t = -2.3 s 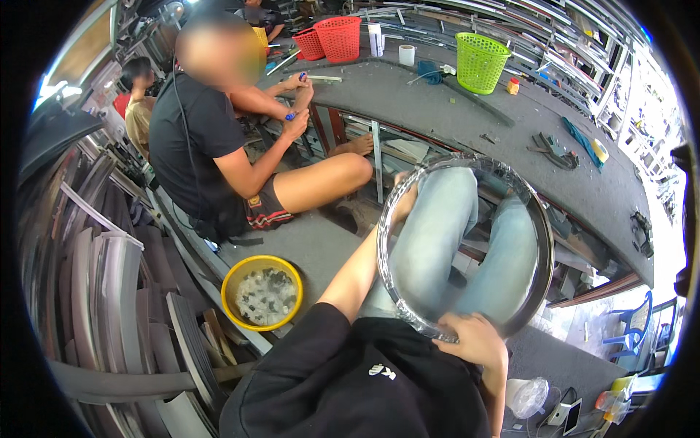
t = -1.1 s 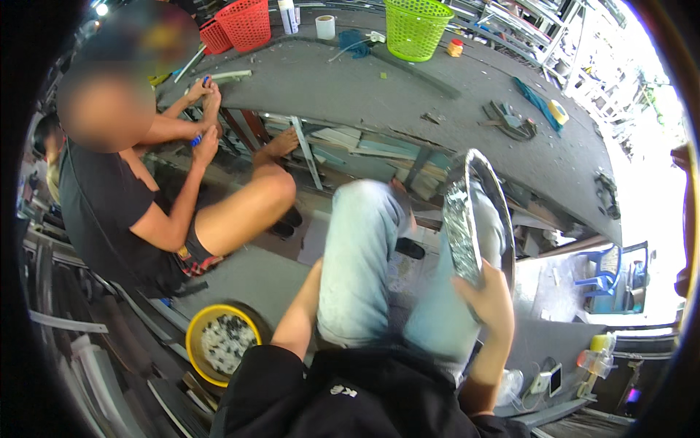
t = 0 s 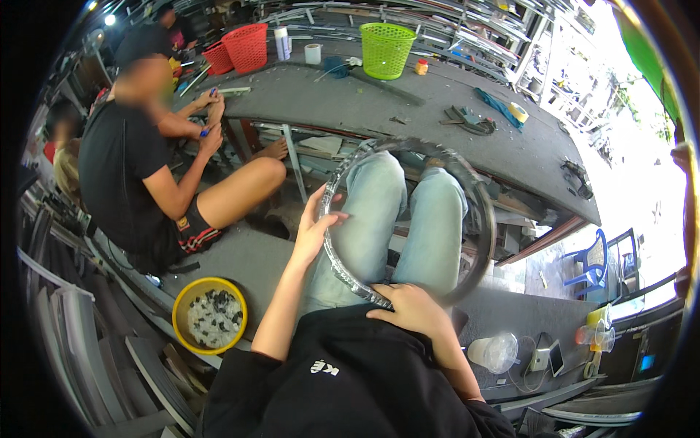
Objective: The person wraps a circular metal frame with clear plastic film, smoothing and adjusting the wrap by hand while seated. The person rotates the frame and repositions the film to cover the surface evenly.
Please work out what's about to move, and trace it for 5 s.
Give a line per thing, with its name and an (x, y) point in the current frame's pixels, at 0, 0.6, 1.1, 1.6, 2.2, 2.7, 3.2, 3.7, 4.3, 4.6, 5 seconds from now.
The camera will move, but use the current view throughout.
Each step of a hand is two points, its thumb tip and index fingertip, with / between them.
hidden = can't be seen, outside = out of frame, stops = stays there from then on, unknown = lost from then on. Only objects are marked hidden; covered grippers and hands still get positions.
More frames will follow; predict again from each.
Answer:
black metal ring wrapped in clear film: (407, 224) (421, 230) (421, 230) (421, 230) (421, 230) (421, 230) (421, 230) (409, 225) (421, 240) stops
left hand: (334, 217)/(329, 187) (331, 294)/(320, 252) (329, 283)/(319, 270) (323, 260)/(314, 271) (367, 173)/(370, 177) (380, 158)/(386, 159) (381, 147)/(378, 154) (294, 185)/(289, 177) (347, 230)/(342, 211) (356, 241)/(345, 223) (361, 244)/(350, 222)
right hand: (373, 311)/(379, 290) (378, 259)/(389, 261) (375, 276)/(387, 284) (374, 287)/(383, 291) (391, 303)/(392, 305) (398, 304)/(393, 300) (393, 299)/(390, 298) (365, 292)/(379, 294) (368, 308)/(384, 298) (371, 300)/(381, 286) (375, 297)/(382, 285)

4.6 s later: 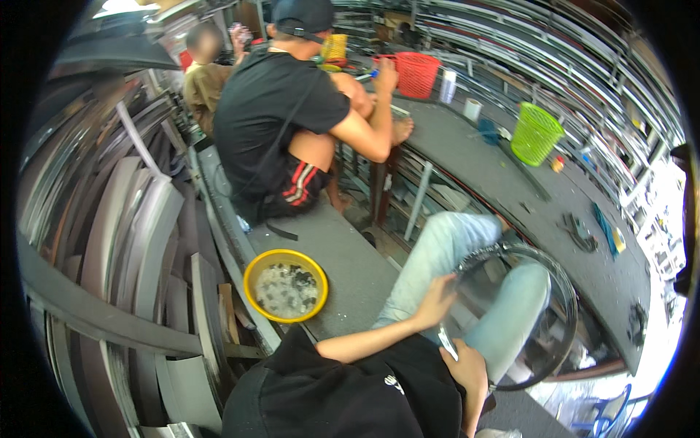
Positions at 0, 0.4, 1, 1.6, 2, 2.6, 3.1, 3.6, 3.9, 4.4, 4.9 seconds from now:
black metal ring wrapped in clear film: (509, 316) (509, 317) (508, 315) (505, 312) (505, 310) (513, 299) (505, 288) (497, 298) (502, 300) (535, 301) (575, 260)
left hand: (454, 295)/(453, 276) (457, 300)/(459, 277) (452, 299)/(456, 277) (455, 296)/(459, 276) (456, 294)/(460, 275) (444, 297)/(447, 271) (433, 274)/(445, 275) (429, 268)/(440, 277) (434, 270)/(444, 270) (448, 289)/(452, 276) (440, 284)/(445, 275)
right hand: (442, 350)/(454, 343) (445, 349)/(455, 342) (530, 353)/(553, 348) (530, 370)/(553, 363) (528, 369)/(550, 363) (533, 370)/(556, 366) (526, 359)/(551, 353) (524, 351)/(544, 346) (534, 350)/(546, 351) (541, 345)/(541, 349) (572, 383)/(576, 381)

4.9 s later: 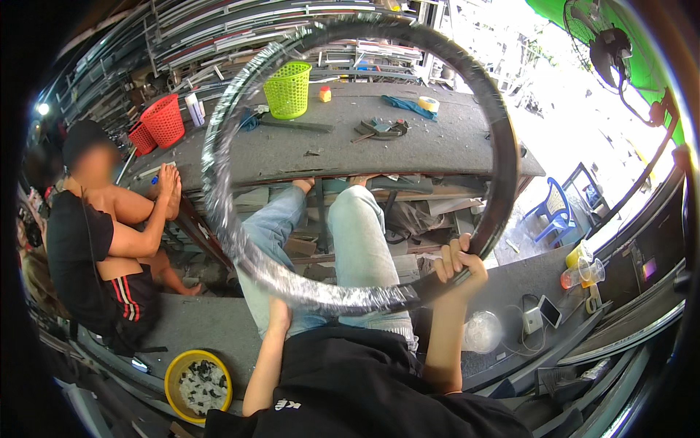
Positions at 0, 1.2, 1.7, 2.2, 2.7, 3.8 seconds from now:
black metal ring wrapped in clear film: (360, 164) (411, 162) (419, 158) (417, 178) (409, 188) (513, 180)
left hand: (284, 280)/(283, 268) (283, 273)/(302, 265) (285, 274)/(303, 268) (283, 277)/(301, 272) (288, 277)/(303, 273) (303, 281)/(315, 281)
right hand: (462, 256)/(466, 249) (474, 267)/(487, 270) (472, 266)/(492, 260) (473, 258)/(482, 263) (447, 270)/(454, 281) (467, 267)/(472, 277)

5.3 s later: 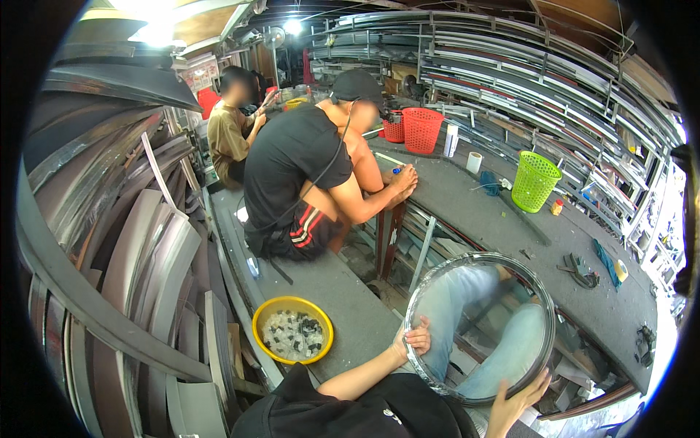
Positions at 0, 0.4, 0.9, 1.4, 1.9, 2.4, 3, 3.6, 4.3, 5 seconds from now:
black metal ring wrapped in clear film: (480, 328) (482, 344) (645, 339) (630, 327) (566, 325) (618, 316) (607, 309) (588, 328) (618, 324) (567, 302)
left hand: (414, 314)/(418, 318) (414, 309)/(429, 316) (421, 310)/(444, 316) (426, 310)/(448, 317) (431, 312)/(451, 316) (432, 312)/(449, 319) (433, 314)/(453, 317) (438, 316)/(458, 321) stops
right hand: (507, 383)/(529, 377) (485, 416)/(494, 401) unknown

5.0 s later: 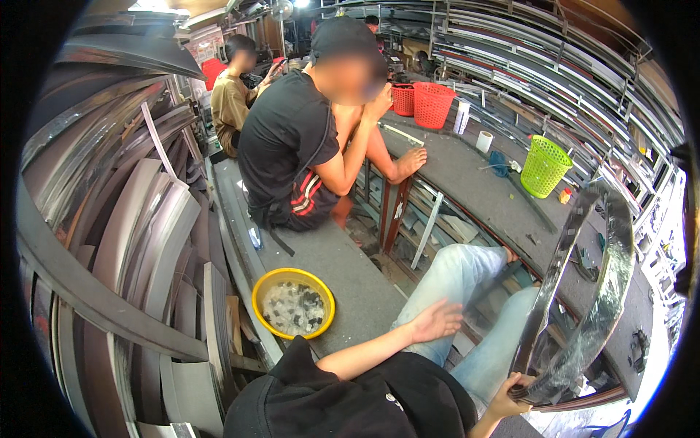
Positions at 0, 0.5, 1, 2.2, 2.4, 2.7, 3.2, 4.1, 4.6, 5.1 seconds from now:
black metal ring wrapped in clear film: (574, 293) (568, 293) (559, 301) (445, 306) (443, 305) (446, 305) (460, 294) stops
right hand: (516, 370)/(513, 380) (517, 369)/(511, 377) (506, 372)/(505, 377) (457, 369)/(460, 368) (452, 373)/(457, 366) (455, 375)/(468, 350) (442, 366)/(452, 356) (440, 364)/(455, 339) (440, 348)/(450, 341) (441, 352)/(449, 345)

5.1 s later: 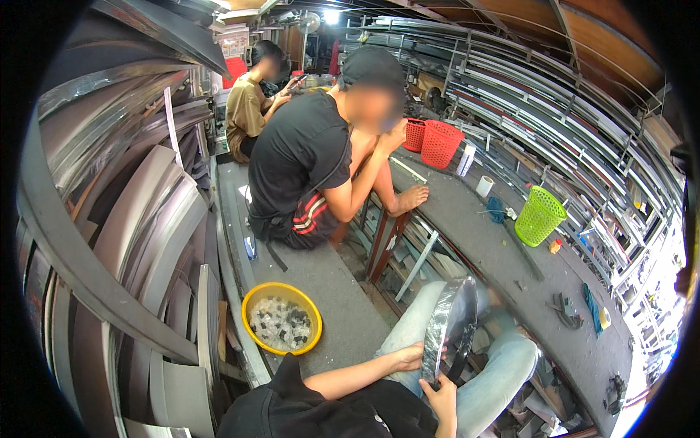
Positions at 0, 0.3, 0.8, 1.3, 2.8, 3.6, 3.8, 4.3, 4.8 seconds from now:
black metal ring wrapped in clear film: (450, 332) (450, 332) (450, 333) (450, 334) (487, 339) (488, 338) (500, 332) (483, 350) (483, 350)
left hand: (438, 349)/(447, 341) (437, 349)/(447, 341) (439, 350)/(446, 342) (437, 346)/(447, 344) (435, 343)/(444, 349) (439, 347)/(448, 352) (439, 347)/(450, 353) (450, 324)/(455, 311) outside
right hand: (422, 382)/(430, 377) (422, 382)/(430, 378) (424, 379)/(431, 380) (422, 381)/(429, 379) (446, 371)/(450, 370) (449, 378)/(452, 385) (448, 378)/(453, 385) (460, 372)/(462, 377) (463, 372)/(465, 376)

